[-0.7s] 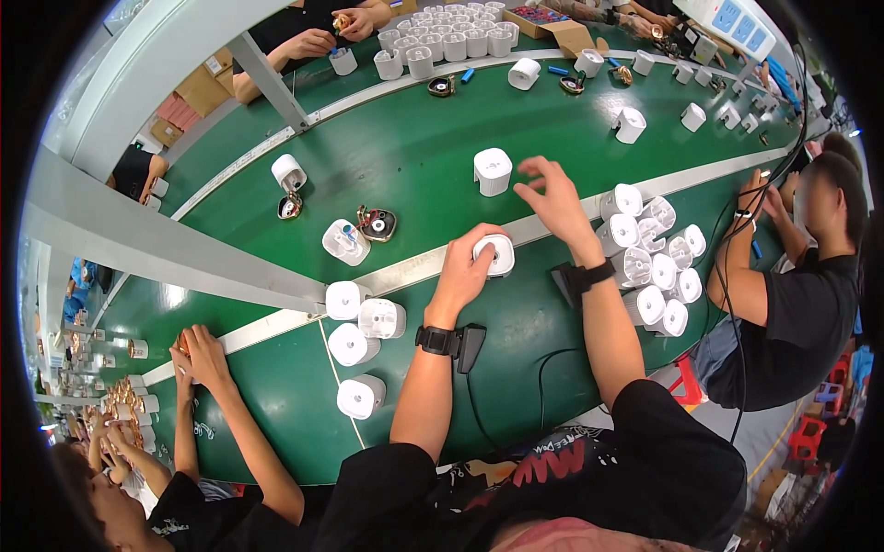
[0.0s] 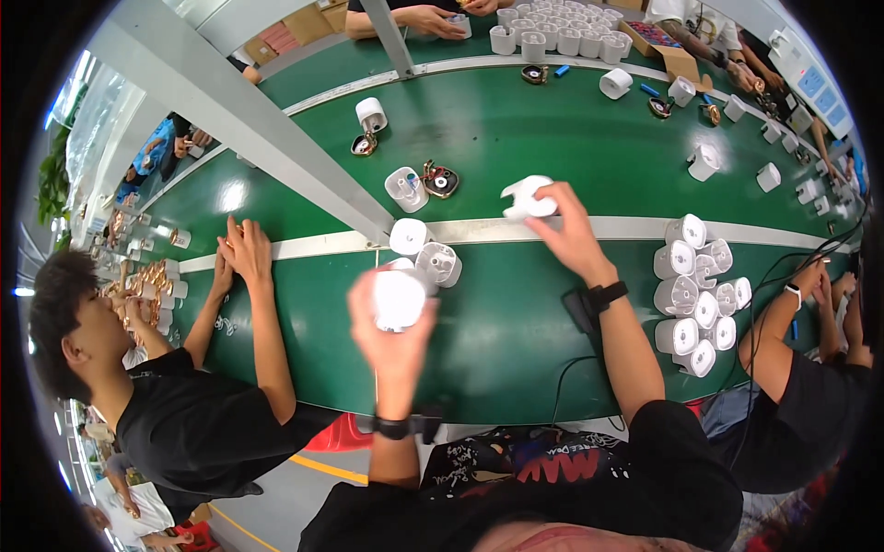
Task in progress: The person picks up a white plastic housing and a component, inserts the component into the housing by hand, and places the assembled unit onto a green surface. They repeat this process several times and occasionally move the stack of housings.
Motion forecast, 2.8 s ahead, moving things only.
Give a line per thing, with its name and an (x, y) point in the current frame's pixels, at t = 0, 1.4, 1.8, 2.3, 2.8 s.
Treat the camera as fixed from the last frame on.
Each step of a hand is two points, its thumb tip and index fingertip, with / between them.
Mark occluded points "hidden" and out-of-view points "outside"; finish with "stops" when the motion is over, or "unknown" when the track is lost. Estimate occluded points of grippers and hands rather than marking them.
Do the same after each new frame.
white plastic housing: (398, 299) (352, 277) stops
white plastic housing: (530, 199) (467, 260) stops
left hand: (428, 300)/(382, 266) (579, 237)/(578, 225) stops
right hand: (532, 219)/(540, 197) (585, 199)/(585, 195) (577, 205)/(578, 200) (583, 200)/(592, 184) (631, 187)/(654, 168)

